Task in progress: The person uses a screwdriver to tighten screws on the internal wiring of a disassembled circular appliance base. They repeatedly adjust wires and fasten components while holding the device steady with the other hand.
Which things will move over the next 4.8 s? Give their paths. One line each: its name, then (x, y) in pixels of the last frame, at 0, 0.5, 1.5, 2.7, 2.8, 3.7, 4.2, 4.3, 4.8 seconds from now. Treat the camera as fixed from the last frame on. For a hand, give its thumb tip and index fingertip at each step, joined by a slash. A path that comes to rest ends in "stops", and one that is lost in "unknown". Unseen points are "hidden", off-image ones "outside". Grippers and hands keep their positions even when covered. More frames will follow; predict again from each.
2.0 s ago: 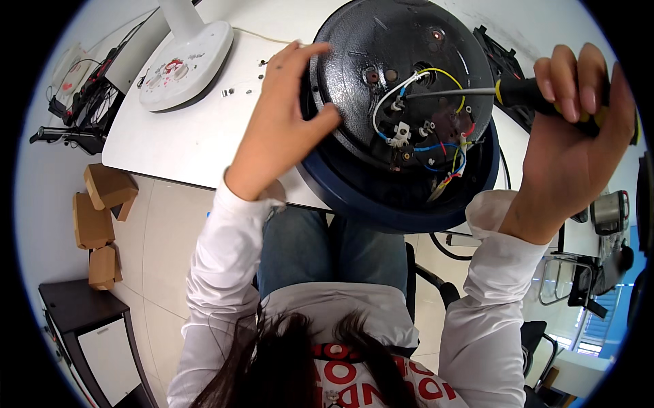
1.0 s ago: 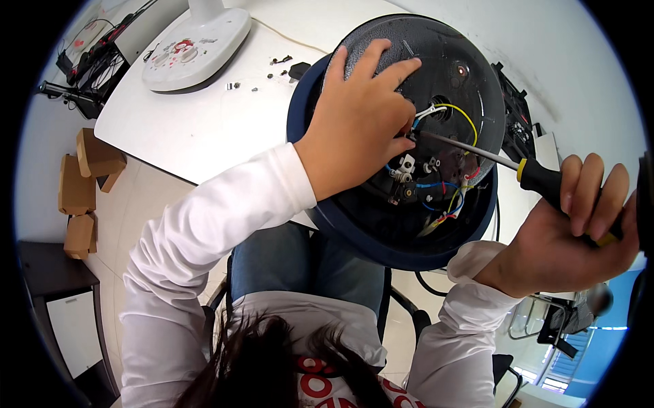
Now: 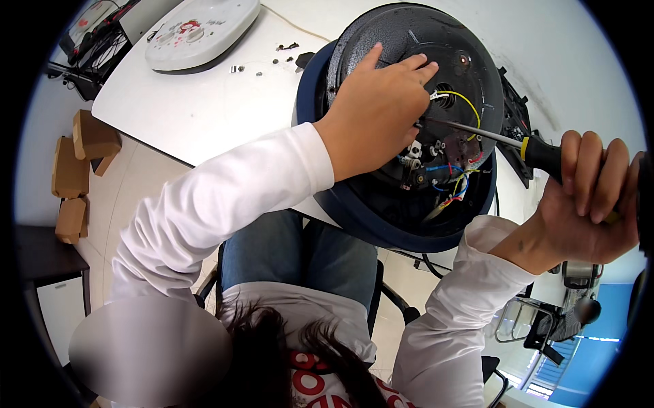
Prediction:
screwdriver with black and yellow handle: (528, 150) (529, 148) (540, 160) (556, 107) (561, 122) (565, 116) (567, 128) (567, 128) (572, 130)
left hand: (410, 121)/(397, 120) (411, 123)/(401, 118) (329, 156)/(333, 167) (353, 161)/(348, 161) (354, 162)/(348, 162) (354, 167)/(349, 167) (353, 167)/(345, 167) stops
right hand: (635, 201)/(618, 210) (639, 207)/(618, 201) (640, 212)/(611, 229) unknown

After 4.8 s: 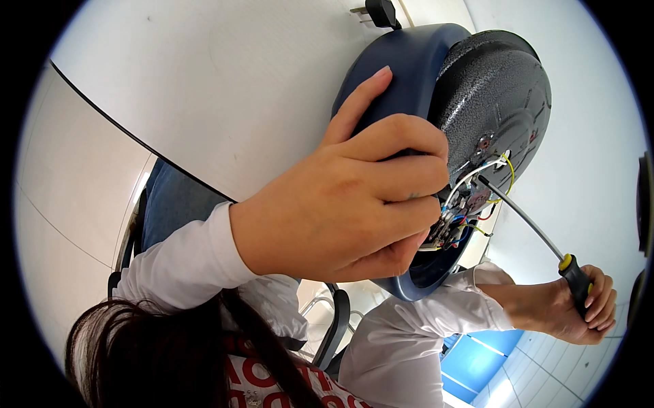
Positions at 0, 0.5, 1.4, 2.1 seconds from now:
screwdriver with black and yellow handle: (562, 259) (558, 259) (554, 253) (547, 249)
left hand: (403, 226)/(399, 229) (399, 225)/(398, 223) (449, 167)/(500, 157) (456, 170)/(470, 165)
right hand: (609, 319)/(590, 331) (609, 324)/(589, 334) (606, 319)/(589, 319) (595, 320)/(579, 317)

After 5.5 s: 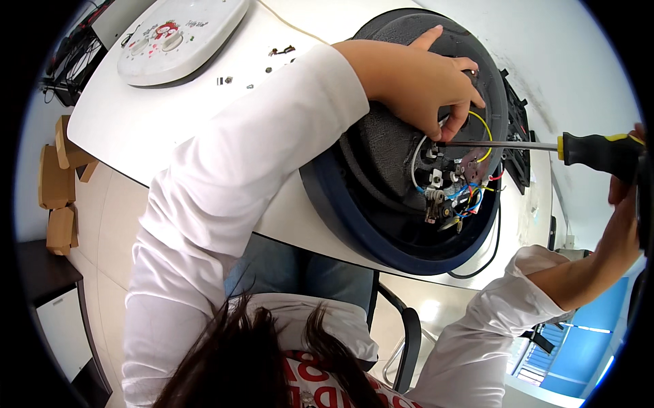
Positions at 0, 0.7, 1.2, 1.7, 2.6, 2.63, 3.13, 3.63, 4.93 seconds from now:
screwdriver with black and yellow handle: hidden (556, 162) (551, 164) (547, 178) (555, 150) (555, 150) (552, 137) (552, 131) (552, 126)
left hand: (433, 130)/(434, 134) (429, 128)/(429, 130) (428, 131)/(431, 132) (428, 131)/(429, 132) (419, 134)/(429, 132) stops

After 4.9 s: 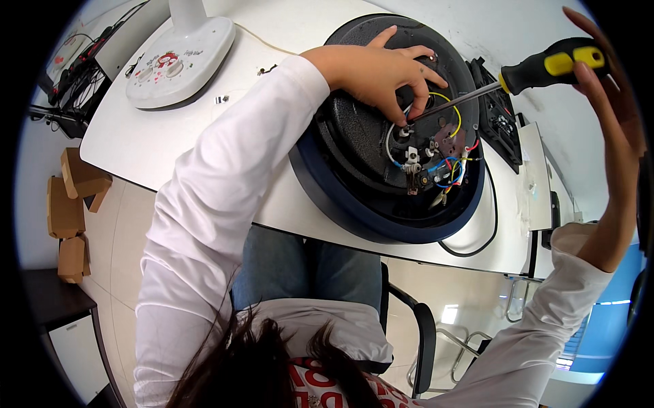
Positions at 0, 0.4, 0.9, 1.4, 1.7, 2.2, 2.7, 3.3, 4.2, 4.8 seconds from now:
screwdriver with black and yellow handle: (506, 82) (502, 84) (498, 80) (504, 94) (520, 101) (524, 105) (531, 107) (545, 112) (545, 114) (522, 83)
left hand: (393, 123)/(400, 115) (392, 122)/(398, 114) (394, 126)/(396, 116) (384, 118)/(388, 112) (382, 115)/(391, 113) (382, 118)/(391, 115) (380, 118)/(388, 115) (387, 122)/(390, 117) (390, 123)/(391, 115) (397, 118)/(392, 109)
right hand: (577, 76)/(571, 29) (573, 76)/(572, 34) (572, 99)/(571, 43) (584, 106)/(583, 38) (579, 107)/(578, 34) (570, 103)/(569, 30) (568, 105)/(570, 29) unknown

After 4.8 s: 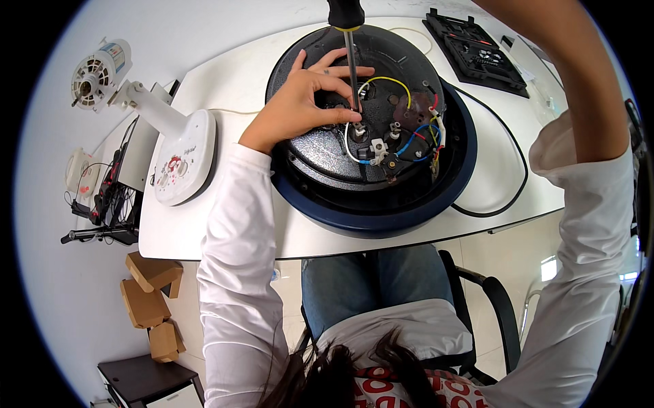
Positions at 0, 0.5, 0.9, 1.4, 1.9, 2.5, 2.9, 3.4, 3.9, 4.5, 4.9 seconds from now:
screwdriver with black and yellow handle: (347, 33) (359, 13) outside outside (401, 21) (427, 17) (431, 11) (456, 70) (455, 188) (433, 229) (437, 232)
small metal screw: (358, 116) (350, 107) (326, 101) (351, 95) (377, 113) (384, 103) (379, 96) (322, 99) (341, 141) (322, 179) (320, 210)
left hand: (356, 120)/(348, 114) (358, 112)/(349, 105) (333, 104)/(329, 98) (355, 104)/(350, 93) (374, 112)/(370, 103) (376, 106)/(373, 93) (372, 99)/(370, 84) (320, 104)/(320, 91) (331, 164)/(320, 138) (292, 206)/(295, 187) (276, 240)/(276, 216)

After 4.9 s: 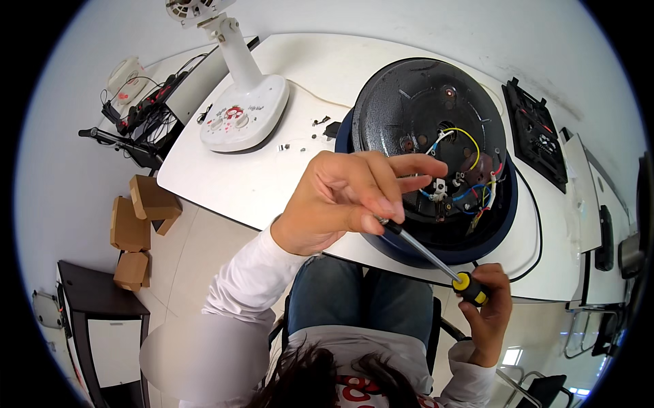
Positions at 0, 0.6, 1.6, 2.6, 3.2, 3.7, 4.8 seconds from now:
screwdriver with black and yellow handle: (455, 276) (443, 283) (387, 301) (409, 276) (431, 273) (442, 271) (583, 229)
small metal screw: (381, 220) (369, 212) (353, 194) (312, 176) (307, 166) (310, 161) (310, 161)
left hand: (372, 234)/(374, 212) (358, 237)/(367, 216) (330, 194)/(366, 210) (314, 180)/(322, 171) (302, 171)/(304, 164) (302, 164)/(305, 153) (366, 238)/(371, 214)
right hand: (465, 304)/(470, 279) (450, 316)/(459, 284) (419, 324)/(369, 323) (425, 317)/(402, 294) (446, 312)/(420, 290) (454, 310)/(429, 289) unknown

